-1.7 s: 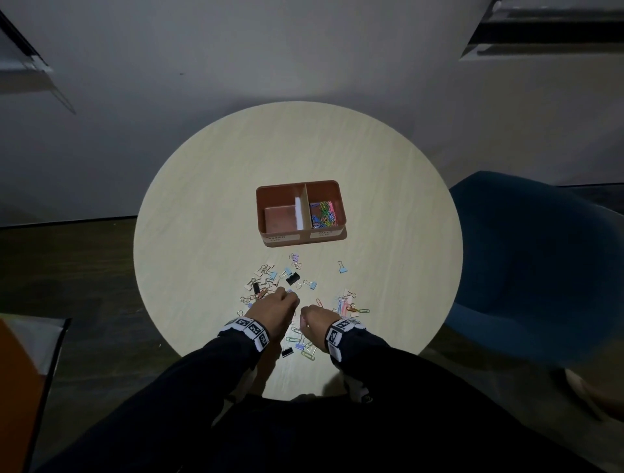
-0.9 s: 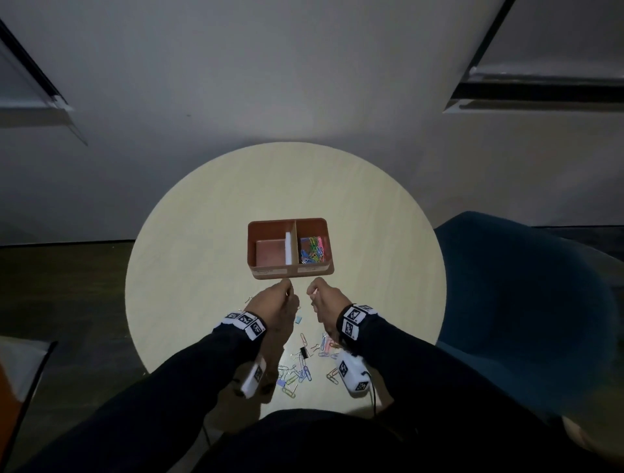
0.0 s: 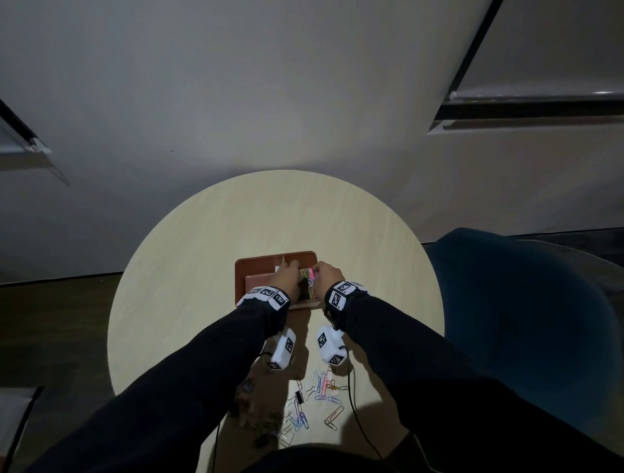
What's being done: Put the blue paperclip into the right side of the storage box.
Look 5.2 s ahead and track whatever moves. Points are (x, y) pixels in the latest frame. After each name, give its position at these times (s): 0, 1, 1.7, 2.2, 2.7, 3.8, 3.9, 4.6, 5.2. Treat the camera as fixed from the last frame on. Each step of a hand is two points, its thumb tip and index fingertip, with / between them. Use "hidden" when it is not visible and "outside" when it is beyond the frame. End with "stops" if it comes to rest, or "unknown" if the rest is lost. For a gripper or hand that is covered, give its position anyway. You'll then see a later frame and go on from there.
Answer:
bunch of coloured paperclips: (325, 386) (325, 386) (325, 386) (325, 386) (325, 391) (343, 373) (346, 379) (337, 377) (349, 394)
left hand: (292, 285)/(295, 268) (309, 401)/(301, 386) (281, 386)/(277, 383) (310, 398)/(305, 388) (299, 385)/(287, 377) (306, 378)/(312, 379) (313, 378)/(312, 379) (309, 375)/(306, 375) (320, 402)/(315, 394)
right hand: (318, 278)/(314, 270) (328, 383)/(330, 366) (352, 364)/(346, 367) (348, 369)/(349, 368) (321, 403)/(326, 374) (346, 369)/(338, 369) (345, 367)/(343, 373) (334, 375)/(339, 378) (351, 375)/(347, 387)

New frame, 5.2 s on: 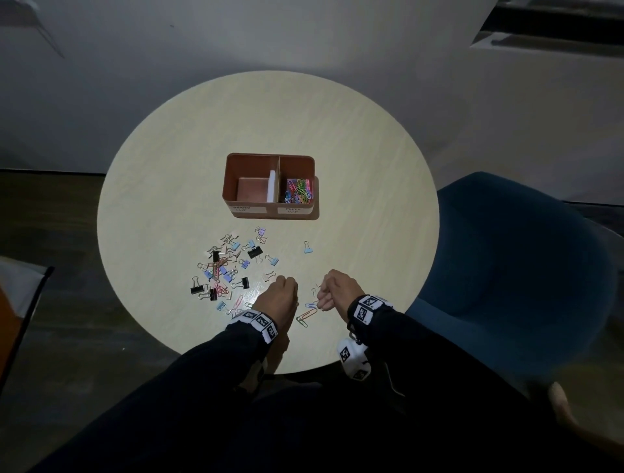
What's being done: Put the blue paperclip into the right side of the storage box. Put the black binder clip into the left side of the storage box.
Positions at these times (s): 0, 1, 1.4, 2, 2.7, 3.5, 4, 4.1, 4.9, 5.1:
bunch of coloured paperclips: (323, 294) hidden hidden (320, 227) (301, 176) hidden hidden hidden hidden hidden
left hand: (295, 301)/(292, 294) (308, 312)/(307, 305) (306, 313)/(303, 311) (294, 232)/(288, 238) (287, 174)/(287, 173) (282, 216)/(282, 221) (266, 293)/(264, 291) (272, 299)/(268, 297) (294, 294)/(293, 296) (257, 295)/(263, 298)
right hand: (329, 280)/(323, 290) (326, 302)/(329, 292) (326, 298)/(329, 299) (311, 226)/(311, 231) (309, 171)/(312, 173) (314, 195)/(303, 196) (313, 297)/(316, 295) (313, 307)/(317, 303) (324, 309)/(311, 296) (311, 299)/(301, 302)

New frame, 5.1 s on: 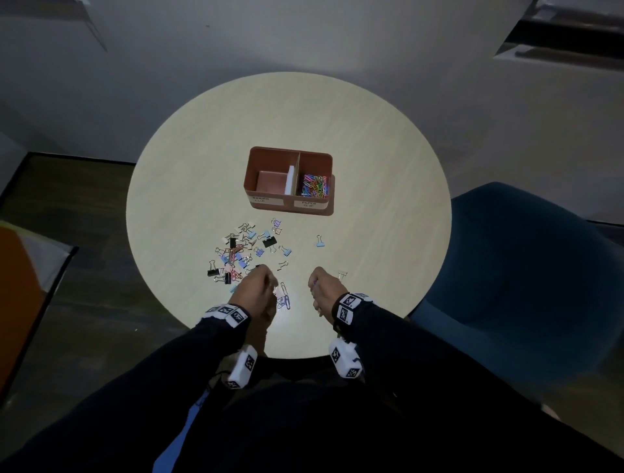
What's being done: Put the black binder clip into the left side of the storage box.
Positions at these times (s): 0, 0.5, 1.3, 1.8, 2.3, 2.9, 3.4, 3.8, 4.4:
bunch of blue paperclips: (285, 301) (285, 301) (291, 277) hidden hidden hidden (296, 285) (294, 287) hidden
left hand: (269, 281)/(274, 284) (251, 296)/(260, 287) (252, 280)/(263, 277) (270, 292)/(272, 285) (259, 277)/(257, 280) (252, 280)/(261, 281) (266, 286)/(269, 288) (266, 297)/(265, 290) (256, 280)/(253, 277)
right hand: (321, 289)/(311, 291) (284, 308)/(291, 287) (295, 285)/(294, 283) (287, 280)/(288, 282) (284, 301)/(281, 279) (286, 294)/(289, 293) (302, 290)/(292, 290) (281, 287)/(292, 293) (268, 308)/(274, 288)

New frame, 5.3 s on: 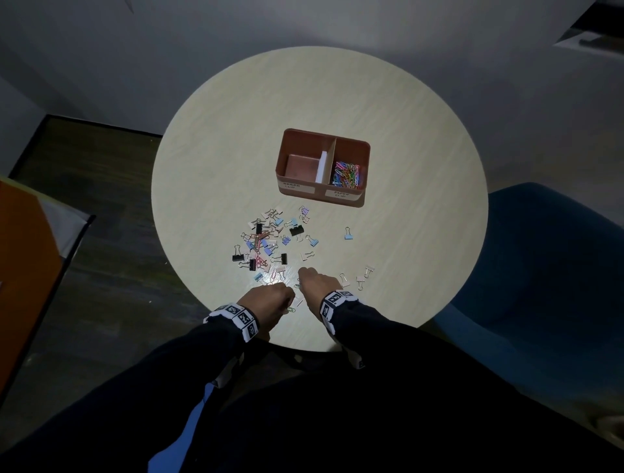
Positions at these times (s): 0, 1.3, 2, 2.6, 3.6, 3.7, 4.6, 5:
left hand: (284, 308)/(283, 306) (348, 157)/(343, 157) (321, 163)/(326, 161) (247, 236)/(251, 236) (249, 229)/(249, 232) (244, 226)/(244, 226) (240, 218)/(249, 224) (249, 236)/(252, 233)
right hand: (310, 290)/(305, 279) (370, 174)/(359, 170) (347, 171)/(335, 167) (284, 237)/(276, 238) (274, 244)/(275, 236) (271, 245)/(271, 234) (280, 241)/(277, 246) (283, 269)/(276, 264)

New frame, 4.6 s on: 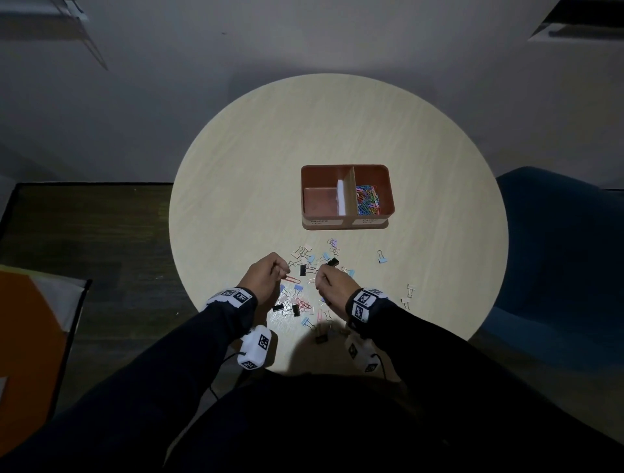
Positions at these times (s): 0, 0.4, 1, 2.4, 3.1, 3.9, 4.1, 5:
red paperclip: (291, 279) hidden hidden hidden (292, 241) hidden hidden hidden
left hand: (276, 266)/(286, 271) (287, 281)/(288, 277) (293, 288)/(295, 291) (281, 284)/(282, 290) (294, 233)/(297, 238) (368, 198)/(371, 181) (363, 200)/(373, 179) (304, 294)/(302, 274)
right hand: (322, 282)/(320, 288) (330, 308)/(321, 305) (324, 313)/(325, 315) (303, 304)/(308, 297) (338, 273)/(327, 277) (383, 193)/(378, 185) (385, 199)/(380, 188) (395, 278)/(387, 276)

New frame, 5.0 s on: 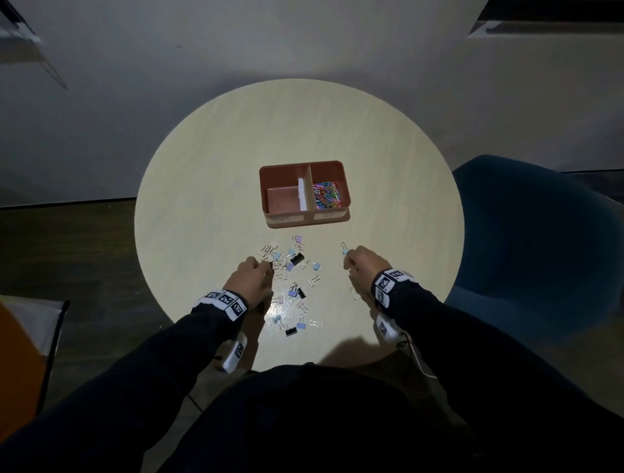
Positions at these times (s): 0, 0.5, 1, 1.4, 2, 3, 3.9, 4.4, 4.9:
black binder clip: (264, 313) (264, 313) (264, 313) (264, 313) (265, 305) hidden (290, 207) hidden hidden
purple binder clip: (300, 326) (300, 326) (300, 326) (300, 326) (298, 326) hidden (300, 195) hidden hidden
left hand: (270, 289)/(268, 271) (263, 300)/(267, 290) (255, 297)/(256, 297) (258, 320)/(256, 305) (255, 306)/(257, 298) (276, 290)/(265, 281) (287, 208)/(283, 191) (272, 212)/(272, 206) (258, 291)/(242, 265)
right hand: (356, 266)/(349, 266) (327, 309)/(331, 291) (314, 318)/(317, 314) (304, 321)/(298, 312) (298, 332)/(299, 310) (323, 299)/(312, 289) (299, 198)/(297, 194) (301, 205)/(290, 203) (301, 263)/(300, 233)

